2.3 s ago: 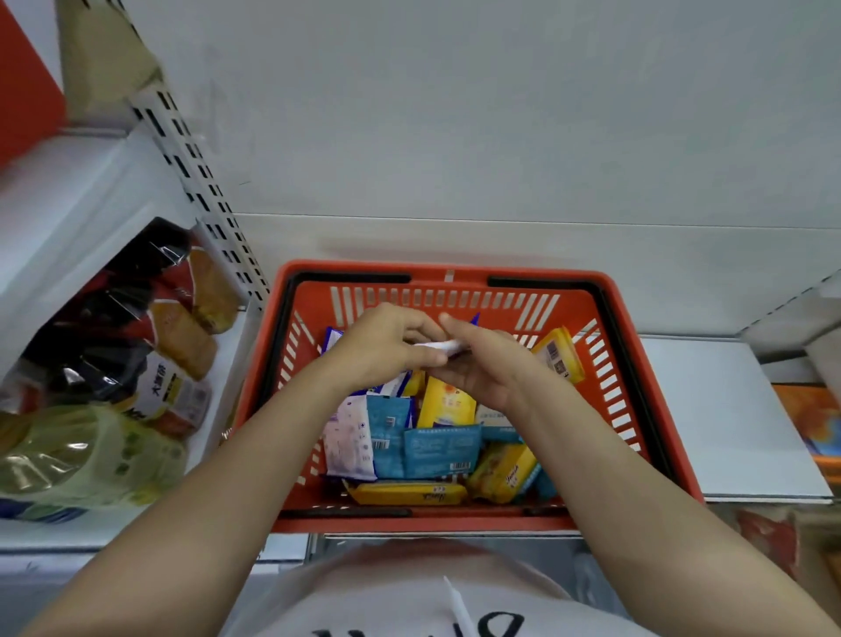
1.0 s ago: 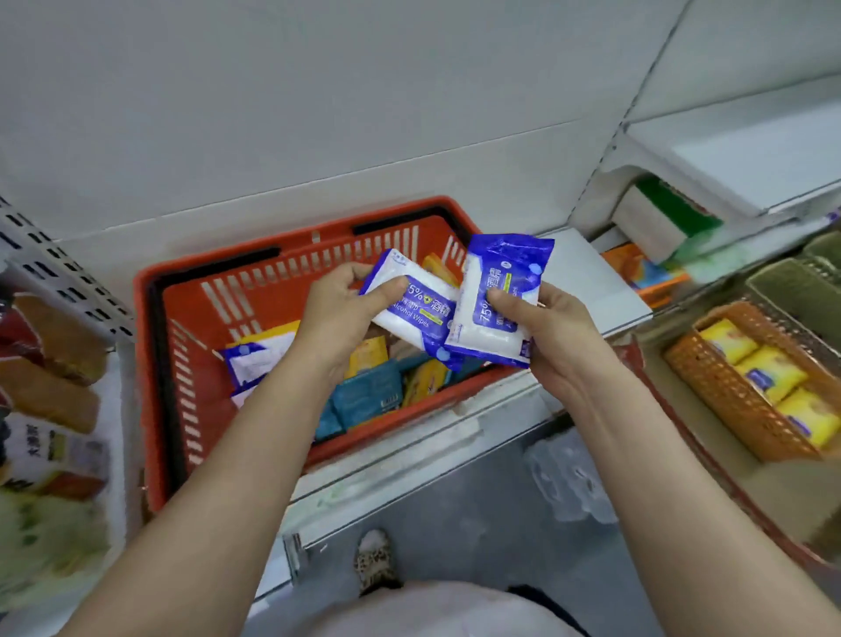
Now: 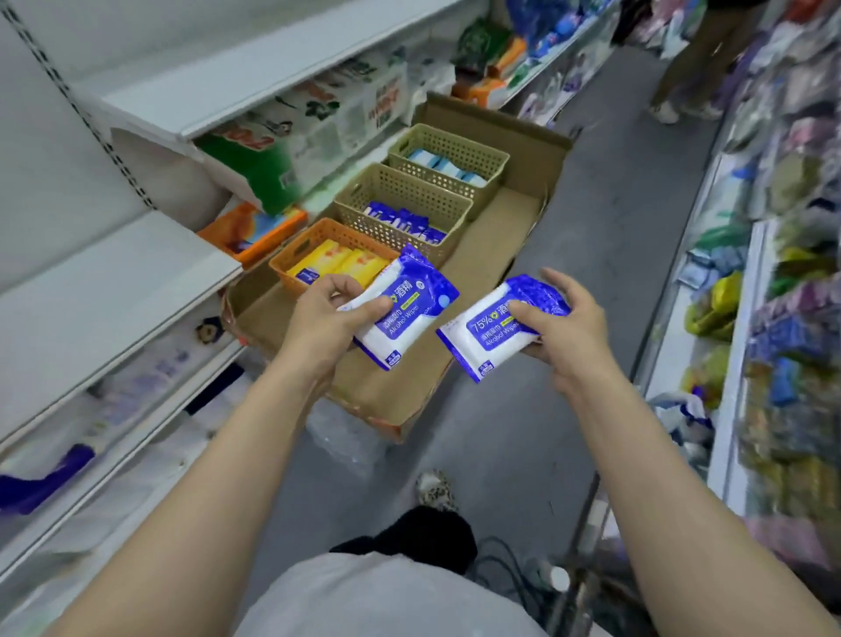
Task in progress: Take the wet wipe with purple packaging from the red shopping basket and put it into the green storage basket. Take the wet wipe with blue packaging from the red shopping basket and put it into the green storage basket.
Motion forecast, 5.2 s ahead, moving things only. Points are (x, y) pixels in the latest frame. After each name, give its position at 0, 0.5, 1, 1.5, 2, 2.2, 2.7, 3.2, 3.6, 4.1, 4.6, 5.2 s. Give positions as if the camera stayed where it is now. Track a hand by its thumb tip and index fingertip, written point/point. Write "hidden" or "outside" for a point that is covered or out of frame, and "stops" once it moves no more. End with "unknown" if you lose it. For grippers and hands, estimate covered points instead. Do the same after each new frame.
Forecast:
purple and white wet wipe pack: (503, 327) (536, 219) (477, 173) (405, 194) (372, 222) (372, 218) (373, 219) (373, 219) (373, 219) (373, 219) hidden hidden
purple and white wet wipe pack: (399, 306) (486, 197) (432, 156) (381, 199) (364, 224) (372, 224) (409, 209) (399, 234) (401, 227) (433, 166) hidden hidden
left hand: (392, 301)/(361, 296) (484, 191)/(472, 181) (426, 159)/(414, 156) (374, 195)/(363, 203) (355, 213)/(346, 220) (362, 212)/(353, 219) (379, 206)/(363, 213) (392, 226)/(363, 222) (391, 220)/(364, 224) (370, 177)/(336, 176) (340, 360)/(289, 363) outside
right hand: (510, 306)/(536, 274) (543, 197)/(553, 173) (471, 150)/(478, 139) (398, 175)/(401, 162) (383, 222)/(368, 216) (380, 216)/(367, 212) (401, 197)/(395, 196) (423, 239)/(412, 240) (412, 230)/(403, 227) (389, 124)/(371, 121) (363, 217)/(327, 205) outside

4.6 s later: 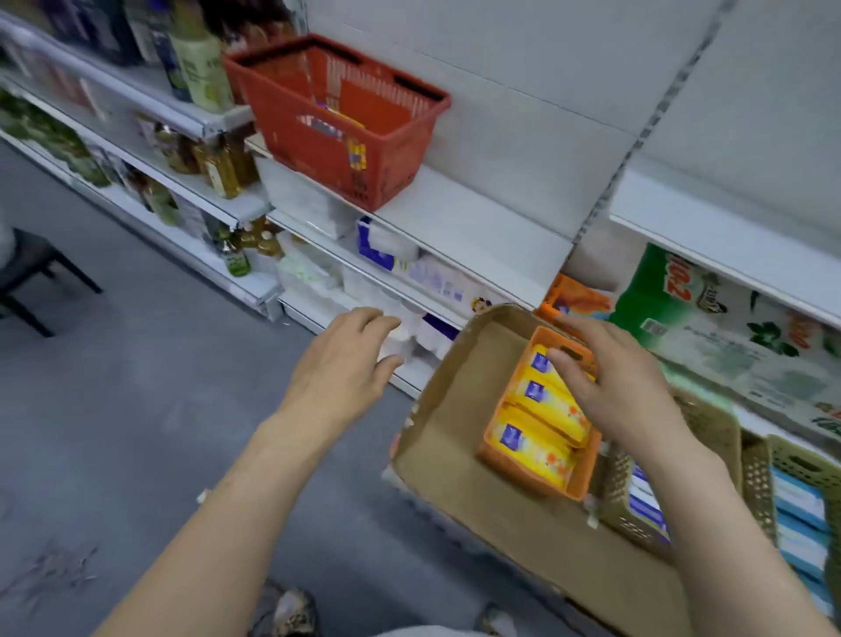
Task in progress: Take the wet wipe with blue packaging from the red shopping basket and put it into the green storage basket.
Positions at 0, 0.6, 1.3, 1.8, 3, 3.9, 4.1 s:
blue and white wet wipe pack: hidden hidden (299, 94) (334, 159) (361, 72) (372, 136) (358, 223)
blue and white wet wipe pack: hidden hidden hidden hidden (339, 62) (343, 89) (337, 163)
left hand: (397, 353)/(393, 317) (222, 183)/(224, 155) (281, 62)/(290, 51) (323, 107)/(334, 111) (343, 46)/(347, 59) (336, 103)/(355, 71) (329, 175)/(353, 144)
right hand: (554, 355)/(557, 321) (320, 188)/(332, 168) (312, 73)/(327, 67) (329, 146)/(343, 151) (353, 69)/(367, 74) (372, 123)/(379, 126) (357, 207)/(370, 204)

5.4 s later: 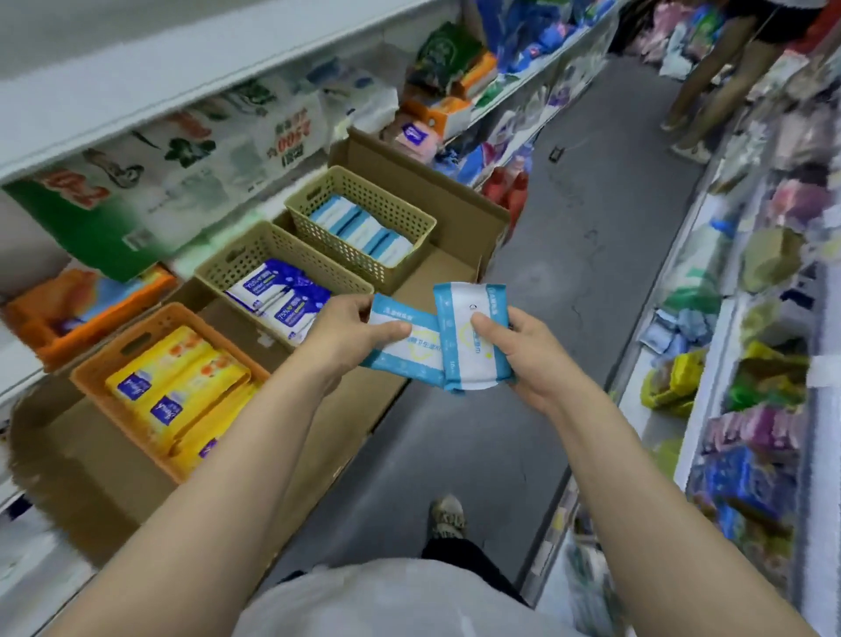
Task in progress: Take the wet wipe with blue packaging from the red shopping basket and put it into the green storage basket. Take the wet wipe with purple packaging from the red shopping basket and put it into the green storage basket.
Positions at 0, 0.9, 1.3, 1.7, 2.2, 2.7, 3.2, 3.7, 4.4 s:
blue and white wet wipe pack: (472, 336) (355, 195) (326, 216) (324, 213) (330, 207) stops
blue and white wet wipe pack: (406, 341) (312, 214) (327, 228) (339, 214) (352, 196) (358, 227) (357, 226) (366, 218) (366, 218)
left hand: (408, 324)/(400, 311) (302, 227)/(288, 228) (317, 242)/(306, 244) (325, 223)/(316, 230) (338, 223)/(311, 229) (338, 235)/(315, 229) (338, 235)/(315, 230) (325, 208)/(303, 217) outside
right hand: (472, 316)/(467, 312) (347, 190)/(354, 178) (333, 214)/(321, 202) (335, 211)/(320, 208) (349, 197)/(342, 194) (359, 231)/(345, 221) (360, 228)/(344, 218) (337, 181)/(323, 174) (200, 345)/(140, 314)

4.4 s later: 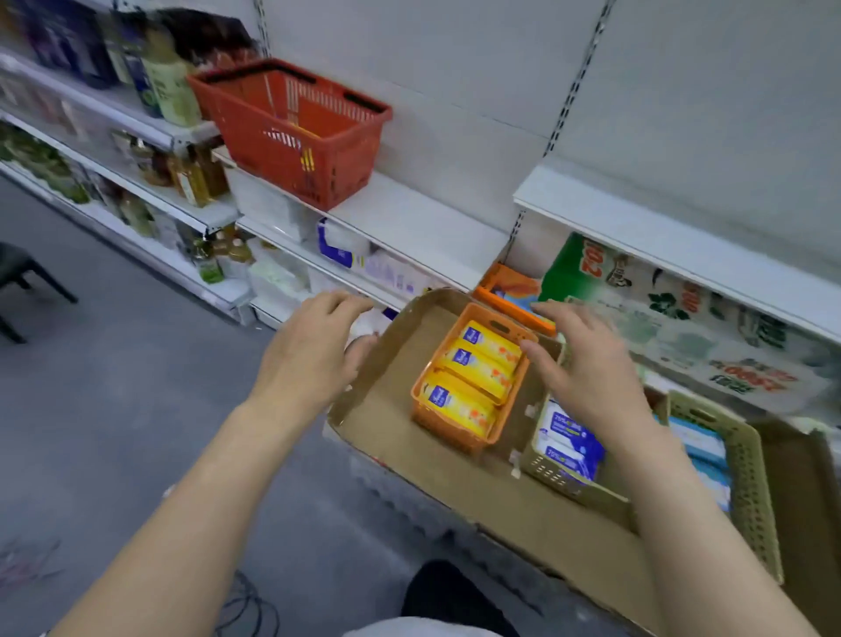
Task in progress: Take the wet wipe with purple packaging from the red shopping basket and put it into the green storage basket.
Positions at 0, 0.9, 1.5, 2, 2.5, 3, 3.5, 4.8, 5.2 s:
purple and white wet wipe pack: hidden hidden (263, 94) (279, 120) (291, 85) (308, 84) (291, 70) (456, 387) (578, 408)
purple and white wet wipe pack: hidden hidden hidden hidden (270, 84) (292, 75) (284, 61) (460, 321) (509, 336)
left hand: (369, 334)/(367, 304) (176, 126)/(178, 111) (255, 95)/(259, 90) (269, 108)/(271, 104) (285, 77)/(293, 94) (297, 82)/(307, 87) (301, 61)/(307, 81) (472, 326)/(478, 325) (507, 334)/(503, 330)
right hand: (525, 345)/(533, 309) (253, 124)/(262, 104) (291, 99)/(306, 97) (284, 141)/(296, 139) (295, 92)/(297, 80) (310, 87)/(322, 94) (291, 75)/(297, 84) (468, 375)/(475, 392) (585, 398)/(590, 407)

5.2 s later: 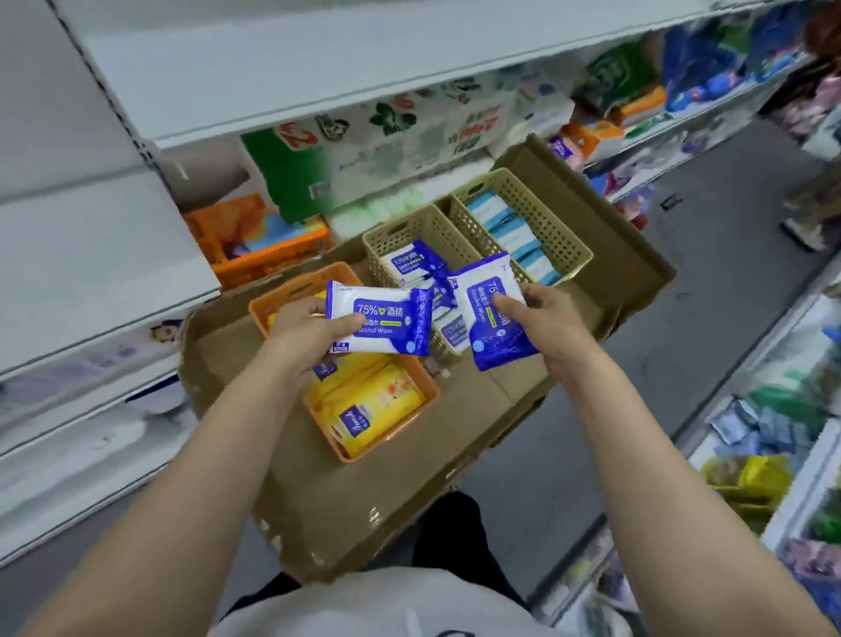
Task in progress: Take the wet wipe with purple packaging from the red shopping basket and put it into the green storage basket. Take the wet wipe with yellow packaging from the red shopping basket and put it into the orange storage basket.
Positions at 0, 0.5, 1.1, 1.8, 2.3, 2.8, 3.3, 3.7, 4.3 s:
purple and white wet wipe pack: (494, 311) (451, 278) (411, 259) stops
purple and white wet wipe pack: (378, 319) (384, 287) (392, 293) (427, 271) (437, 290) (431, 291) (440, 295) stops
left hand: (369, 317)/(348, 311) (374, 291)/(348, 301) (381, 296)/(361, 309) (412, 275)/(395, 279) (411, 293)/(389, 283) (411, 293)/(388, 285) (391, 267)/(355, 264) (205, 423)/(148, 379) outside
right hand: (492, 299)/(496, 299) (445, 275)/(438, 262) (408, 246)/(395, 228) (420, 267)/(406, 264) (432, 287)/(417, 279) (432, 293)/(417, 275) (432, 234)/(418, 216) (378, 261)/(355, 214) outside

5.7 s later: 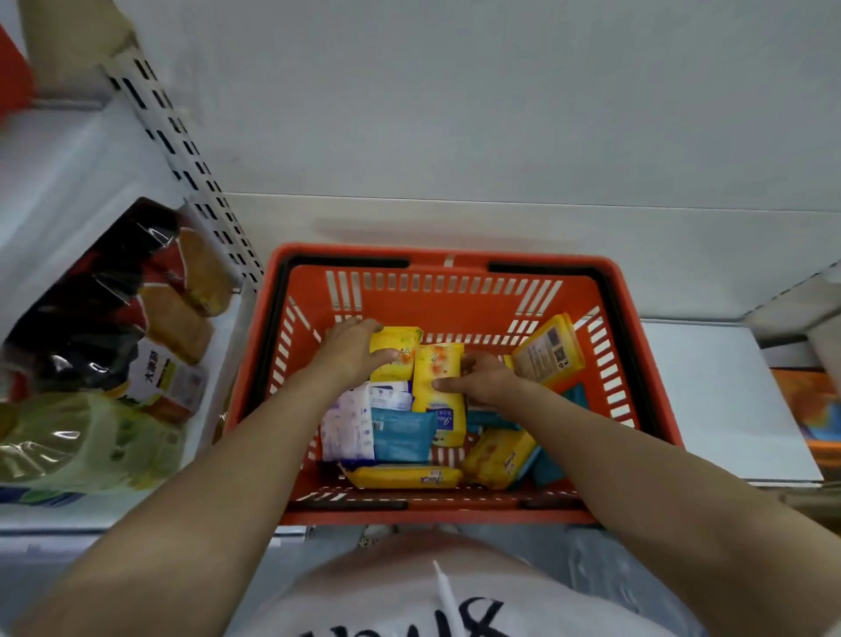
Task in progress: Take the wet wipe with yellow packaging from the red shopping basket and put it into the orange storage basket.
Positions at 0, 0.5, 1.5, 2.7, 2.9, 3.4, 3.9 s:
yellow wet wipe pack: (439, 393) (481, 359) (553, 332) outside outside outside outside
yellow wet wipe pack: (386, 352) (378, 384) (428, 319) outside outside outside outside
left hand: (398, 351)/(378, 325) (394, 366)/(376, 367) (434, 294)/(433, 307) outside outside outside outside
right hand: (429, 388)/(445, 375) (478, 335)/(490, 339) (576, 328)/(609, 317) outside outside outside outside

